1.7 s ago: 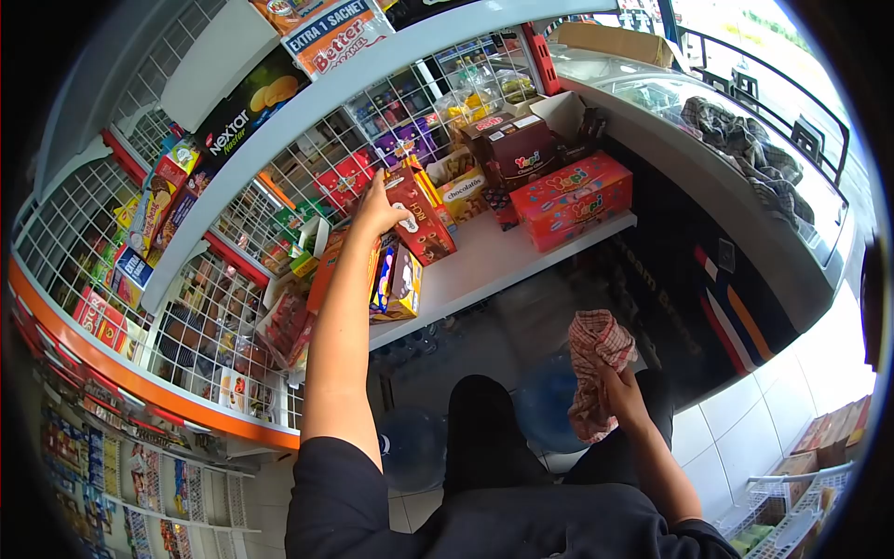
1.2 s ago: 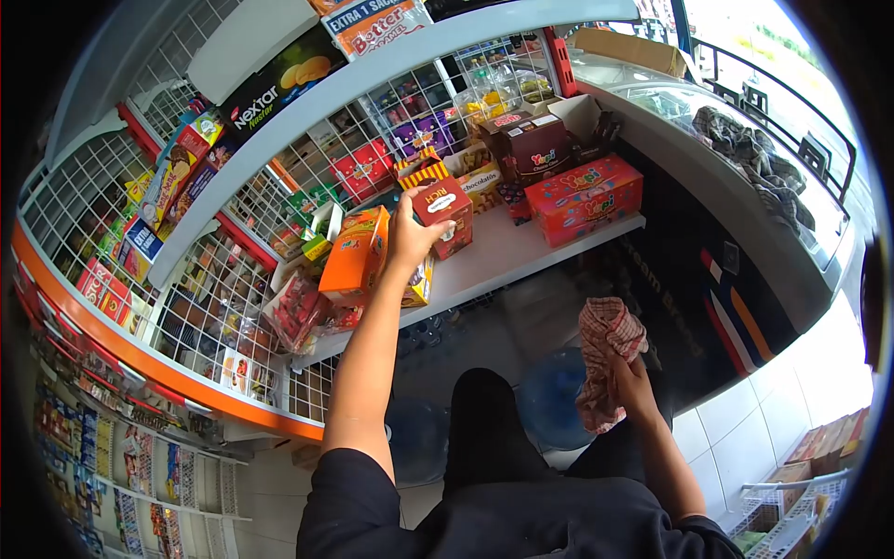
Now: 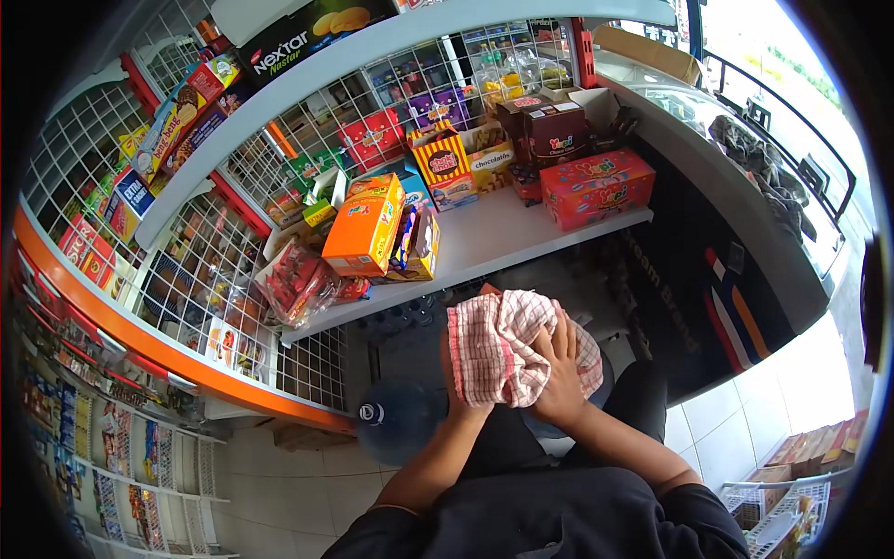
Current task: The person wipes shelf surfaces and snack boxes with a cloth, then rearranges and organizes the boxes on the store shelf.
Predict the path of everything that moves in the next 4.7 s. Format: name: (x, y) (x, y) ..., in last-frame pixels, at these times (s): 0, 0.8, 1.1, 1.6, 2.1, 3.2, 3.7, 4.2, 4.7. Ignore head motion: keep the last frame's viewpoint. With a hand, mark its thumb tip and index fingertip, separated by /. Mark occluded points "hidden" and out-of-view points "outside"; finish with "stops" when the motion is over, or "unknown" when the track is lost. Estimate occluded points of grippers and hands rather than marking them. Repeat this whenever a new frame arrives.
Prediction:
red and white checkered cloth: (506, 349) (518, 364) (514, 378) (548, 379) (568, 353) (522, 392) (564, 330) (566, 320) (601, 314)
dark red Chocolatos Rich box: (489, 291) (461, 340) (450, 338) (476, 365) (509, 360) (427, 350) (466, 307) (403, 286) (482, 189)
left hand: (476, 339)/(488, 315) (475, 340)/(472, 312) (401, 337)/(410, 299) (429, 360)/(461, 295) (525, 376)/(461, 307) (372, 337)/(384, 295) (436, 335)/(449, 301) (413, 314)/(390, 285) (486, 202)/(465, 180)
right hand: (508, 375)/(510, 330) (514, 402)/(524, 311) (511, 418)/(512, 344) (522, 407)/(525, 347) (534, 365)/(543, 303) (512, 409)/(495, 349) (561, 332)/(518, 324) (551, 318)/(558, 284) (591, 302)/(595, 279)

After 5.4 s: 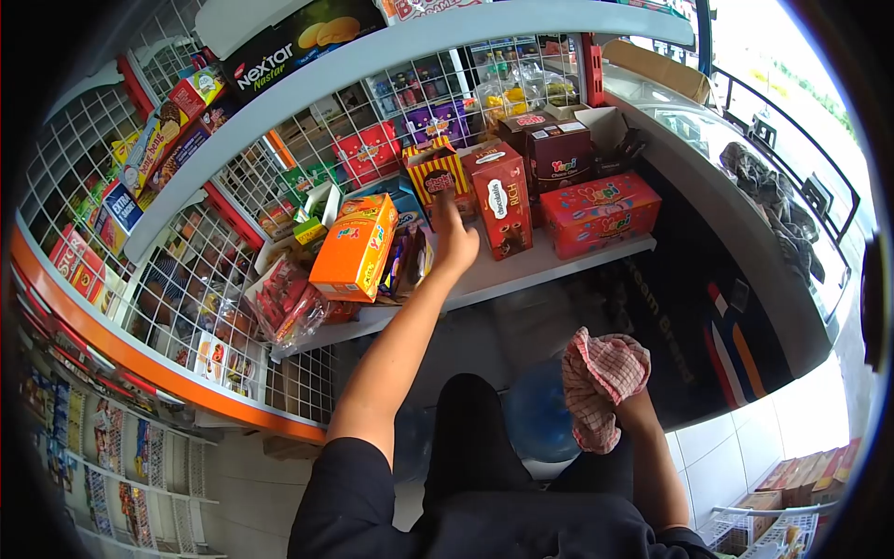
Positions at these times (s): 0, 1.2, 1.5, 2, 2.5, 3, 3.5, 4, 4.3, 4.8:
red and white checkered cloth: (601, 380) (583, 374) (538, 338) (547, 364) (544, 360) (529, 403) (470, 396) (503, 394) (546, 375) (593, 353)
open yellow striped Choki Choki box: (441, 184) (385, 207) (426, 325) (390, 362) (470, 325) (448, 348) (460, 320) (442, 330) (471, 323) (510, 281)
left hand: (467, 226)/(448, 186) (382, 164)/(336, 144) (408, 261)/(389, 249) (357, 305)/(339, 280) (486, 336)/(448, 289) (391, 323)/(432, 295) (414, 326)/(456, 307) (398, 333)/(440, 298) (469, 325)/(445, 292) (500, 305)/(486, 277)
right hand: (589, 378)/(600, 345) (570, 380)/(574, 341) (512, 344)/(515, 287) (532, 361)/(528, 334) (512, 372)/(526, 330) (536, 392)/(539, 367) (477, 421)/(467, 381) (499, 396)/(508, 351) (537, 347)/(547, 325) (582, 364)/(590, 334)

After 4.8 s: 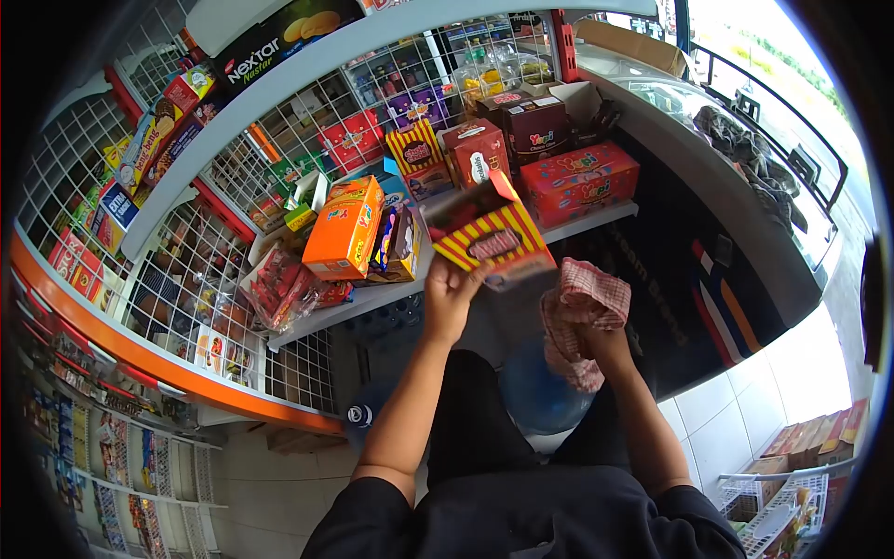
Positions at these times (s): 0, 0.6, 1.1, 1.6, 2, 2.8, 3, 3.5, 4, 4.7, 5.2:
red and white checkered cloth: (583, 313) (611, 346) (612, 301) (619, 317) (619, 320) (499, 331) (481, 328) (440, 332) (545, 329) (546, 353) (506, 378)
open yellow striped Choki Choki box: (492, 238) (511, 194) stops
closed yellow striped Choki Choki box: (419, 158) (419, 158) (419, 158) (422, 157) (423, 158) (423, 208) (424, 224) (425, 272) (426, 335) (462, 375) (428, 365)
left hand: (485, 266)/(471, 241) (504, 208)/(476, 196) (420, 151)/(405, 122) (411, 154)/(394, 126) (413, 154)/(394, 133) (467, 309)/(411, 262) (460, 322)/(401, 283) (409, 296)/(421, 272) (354, 302)/(373, 274) (402, 321)/(432, 293) (359, 333)/(375, 298)
right hand: (572, 324)/(578, 295) (607, 347)/(607, 321) (598, 309)/(609, 270) (607, 311)/(619, 283) (610, 320)/(621, 286) (491, 345)/(490, 278) (472, 341)/(468, 281) (453, 350)/(447, 297) (528, 338)/(527, 298) (512, 371)/(510, 323) (491, 401)/(480, 360)

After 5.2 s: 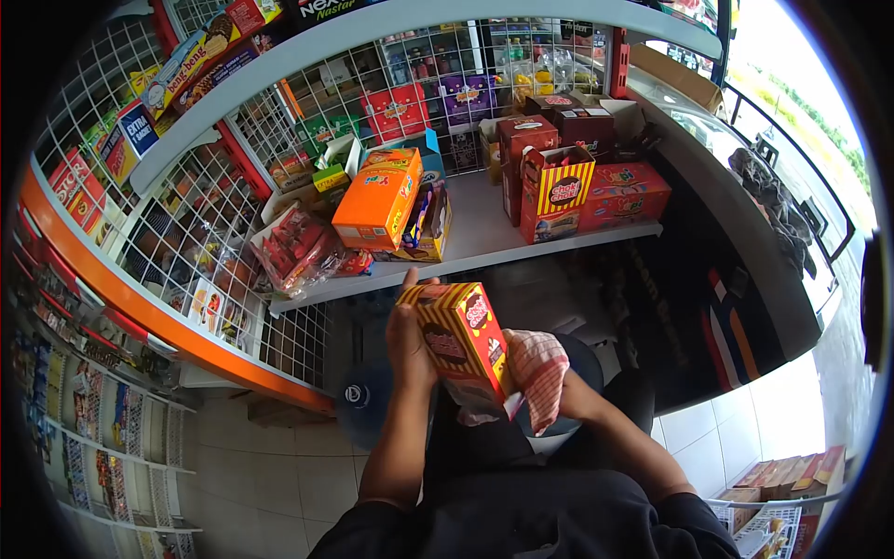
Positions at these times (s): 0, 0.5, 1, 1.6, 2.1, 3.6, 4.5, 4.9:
red and white checkered cloth: (536, 372) (467, 200) (473, 217) (468, 194) (479, 211) (475, 238) (520, 307) (595, 328)
closed yellow striped Choki Choki box: (462, 349) (388, 376) (379, 375) (383, 369) (389, 379) (381, 387) (390, 278) (472, 165)
left hand: (398, 306)/(411, 272) (324, 365)/(330, 330) (317, 367)/(320, 334) (325, 362)/(327, 331) (325, 372)/(327, 337) (315, 383)/(314, 341) (313, 254)/(308, 226) (458, 122)/(438, 109)
right hand: (520, 393)/(512, 351) (473, 183)/(483, 141) (459, 199)/(458, 186) (449, 184)/(453, 173) (462, 211)/(459, 200) (448, 247)/(461, 219) (525, 302)/(514, 270) (605, 329)/(602, 303)

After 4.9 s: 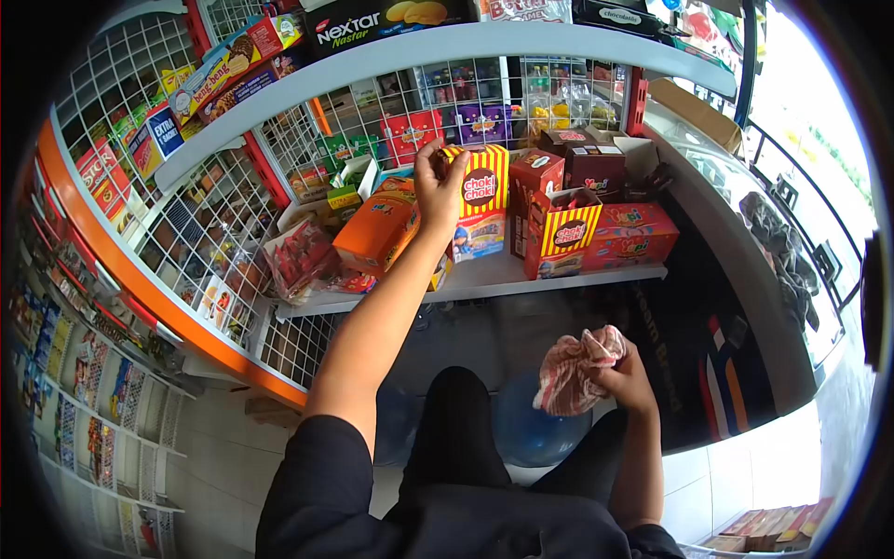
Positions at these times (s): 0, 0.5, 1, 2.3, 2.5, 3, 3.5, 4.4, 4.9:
red and white checkered cloth: (577, 370) (588, 384) (584, 391) (578, 397) (576, 397) (569, 398) (573, 398) (570, 398) (581, 410)
closed yellow striped Choki Choki box: (475, 200) (483, 178) (479, 183) (478, 183) (478, 180) (476, 173) (473, 173) (473, 166) (473, 166)
left hand: (463, 156)/(446, 142) (471, 144)/(451, 135) (473, 156)/(456, 144) (463, 176)/(464, 153) (466, 170)/(466, 147) (502, 198)/(491, 195) (492, 193)/(467, 198) (492, 199)/(478, 191) (555, 243)/(533, 215)
right hand: (587, 372)/(588, 347) (598, 385)/(601, 362) (594, 390)/(594, 369) (589, 396)/(587, 377) unknown

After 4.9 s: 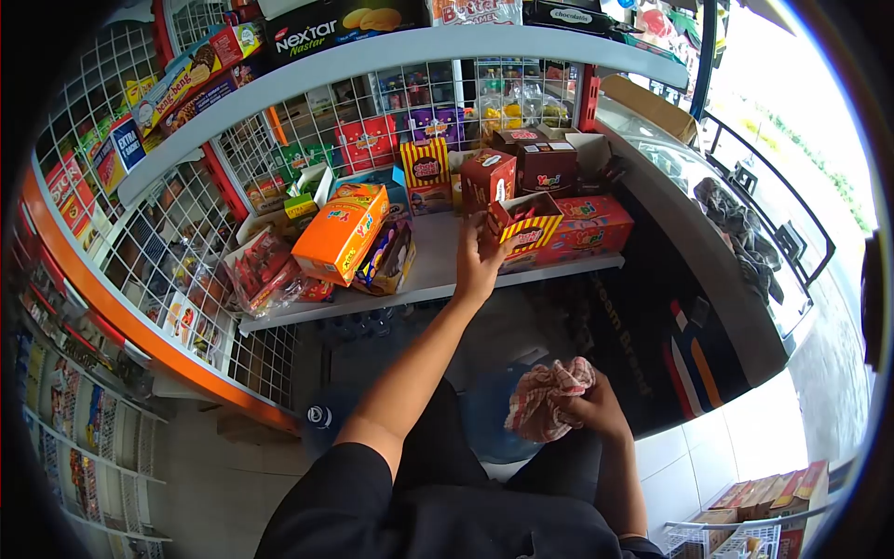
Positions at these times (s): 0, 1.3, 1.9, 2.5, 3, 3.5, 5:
red and white checkered cloth: (548, 398) (460, 316) (492, 339) (532, 346) (568, 374) (564, 376) (561, 377)
open yellow striped Choki Choki box: (525, 231) (417, 303) (412, 313) (386, 209) (436, 174) (435, 187) (431, 181)
left hand: (510, 239)/(487, 213) (424, 326)/(428, 299) (369, 326)/(374, 302) (378, 230)/(362, 213) (430, 182)/(409, 165) (429, 187)/(416, 176) (450, 201)/(448, 185)
right hand: (559, 405)/(555, 378) (453, 372)/(444, 325) (468, 360)/(471, 326) (529, 351)/(533, 339) (561, 378)/(565, 372) stops

